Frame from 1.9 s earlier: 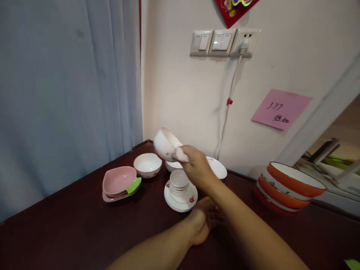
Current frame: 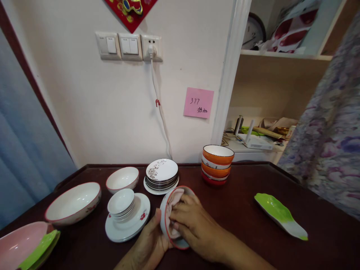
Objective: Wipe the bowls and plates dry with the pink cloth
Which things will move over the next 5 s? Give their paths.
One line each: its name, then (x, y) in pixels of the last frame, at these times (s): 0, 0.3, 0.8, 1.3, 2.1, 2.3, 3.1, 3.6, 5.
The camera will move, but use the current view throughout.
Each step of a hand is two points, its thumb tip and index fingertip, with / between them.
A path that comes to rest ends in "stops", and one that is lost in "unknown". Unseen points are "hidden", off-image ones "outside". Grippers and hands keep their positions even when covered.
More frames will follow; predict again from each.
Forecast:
white red-rimmed floral bowl: (175, 215) (178, 216) (179, 215) (180, 212) (172, 206) (177, 199) (174, 206) (174, 207) (176, 201)
pale pink cloth: (175, 210) (177, 215) (184, 229) (171, 235) (184, 228) (193, 216) (188, 226) (187, 226) (188, 220)
left hand: (161, 208)/(176, 205) (164, 210)/(179, 206) (167, 218)/(174, 200) (162, 211)/(181, 209) (157, 205)/(177, 201) (172, 227)/(176, 197) (166, 211)/(174, 198) (169, 219)/(170, 195) (167, 212)/(177, 199)
right hand: (174, 226)/(168, 229) (180, 237)/(171, 241) (176, 231)/(174, 232) (164, 252)/(162, 218) (182, 235)/(175, 239) (179, 228)/(174, 223) (178, 242)/(174, 234) (175, 243)/(173, 232) (182, 230)/(176, 229)

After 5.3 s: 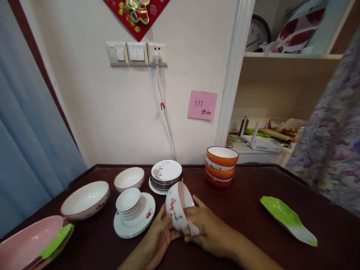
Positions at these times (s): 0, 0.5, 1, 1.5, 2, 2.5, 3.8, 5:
white red-rimmed floral bowl: (179, 205) (182, 207) (184, 211) (182, 205) (196, 211) (182, 209) (188, 207) (180, 206)
pale pink cloth: (192, 227) (186, 228) (189, 228) (212, 184) (208, 189) (201, 198) (205, 197) (206, 203)
left hand: (171, 212)/(177, 196) (166, 207)/(183, 207) (167, 213)/(182, 205) (168, 218)/(169, 193) (187, 240)/(185, 199) (179, 220)/(179, 205) (185, 218)/(185, 207) (179, 215)/(180, 201)
right hand: (184, 239)/(178, 236) (180, 252)/(169, 220) (182, 228)/(172, 227) (208, 181)/(205, 181) (203, 194)/(201, 185) (192, 205)/(192, 189) (198, 197)/(195, 184) (190, 201)/(189, 188)

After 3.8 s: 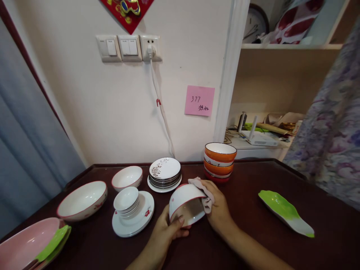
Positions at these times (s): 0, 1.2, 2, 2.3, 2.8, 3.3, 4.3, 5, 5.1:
white red-rimmed floral bowl: (187, 205) (179, 204) (187, 206) (181, 207) (186, 211) (180, 205) (183, 208) (176, 206) (174, 206)
pale pink cloth: (204, 194) (204, 200) (205, 193) (203, 195) (204, 197) (203, 196) (202, 194) (201, 190) (185, 200)
left hand: (183, 216)/(183, 205) (178, 213)/(179, 199) (180, 211)/(181, 202) (177, 214)/(177, 199) (182, 214)/(181, 203) (177, 210)/(176, 197) (185, 228)/(176, 194) (158, 201)/(174, 198) (160, 202)/(176, 200)
right hand: (196, 194)/(193, 182) (189, 198)/(187, 186) (196, 196)/(192, 180) (189, 204)/(186, 184) (196, 197)/(192, 181) unknown

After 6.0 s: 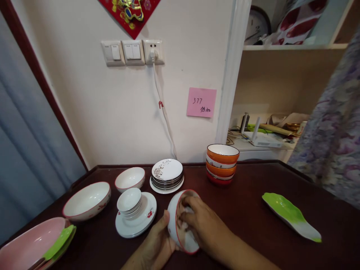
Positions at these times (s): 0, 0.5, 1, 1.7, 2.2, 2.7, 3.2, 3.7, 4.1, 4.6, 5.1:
white red-rimmed floral bowl: (182, 221) (181, 219) (182, 219) (181, 210) (179, 204) (178, 204) (184, 206) (175, 198) (181, 192) (231, 204) (250, 199)
pale pink cloth: (183, 218) (184, 216) (188, 229) (182, 226) (191, 228) (195, 225) (201, 205) (198, 232) (202, 222) (258, 240) (272, 238)
left hand: (170, 211)/(186, 211) (171, 211)/(184, 205) (172, 215)/(180, 200) (165, 207)/(180, 208) (176, 231)/(182, 204) (160, 200)/(186, 205) (170, 212)/(176, 195) (168, 209)/(174, 190) (160, 202)/(178, 195) (172, 201)/(179, 197) (174, 203)/(181, 199)
right hand: (187, 228)/(177, 226) (185, 218)/(176, 213) (187, 225)/(181, 226) (177, 239)/(169, 210) (191, 232)/(182, 239) (193, 230)/(185, 231) (194, 217)/(200, 216) (188, 218)/(184, 212) (192, 207)/(191, 201) (248, 227)/(245, 225) (263, 219)/(264, 219)

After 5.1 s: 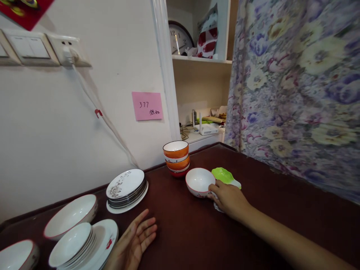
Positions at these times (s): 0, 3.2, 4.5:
white red-rimmed floral bowl: (18, 256) (54, 246) (149, 230)
pale pink cloth: (218, 205) (171, 259) (143, 243)
left hand: (135, 220)/(146, 211) (30, 262)/(51, 233) (128, 242)/(131, 219)
right hand: (211, 194)/(212, 193) (165, 248)/(168, 257) outside/(139, 262)

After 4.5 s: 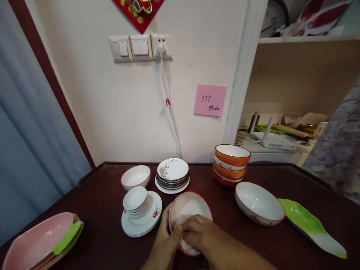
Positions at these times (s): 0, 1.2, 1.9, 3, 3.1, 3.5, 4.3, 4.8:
white red-rimmed floral bowl: (190, 220) (185, 218) (189, 216) (188, 211) (189, 212) (186, 211) (191, 208) (192, 207)
pale pink cloth: (184, 229) (205, 247) (210, 243) (203, 208) (212, 240) (200, 237) (213, 235) (211, 235)
left hand: (178, 222)/(176, 201) (183, 249)/(187, 208) (181, 233)/(182, 204) (181, 235)/(188, 208) (184, 244)/(185, 205) (168, 209)/(192, 211) (187, 241)/(188, 206) (180, 227)/(193, 210)
right hand: outside/(179, 244) (191, 255)/(177, 238) (195, 251)/(182, 236) (195, 252)/(185, 238) (198, 248)/(184, 237) (192, 253)/(184, 238) (197, 245)/(185, 236) (198, 244)/(187, 237)

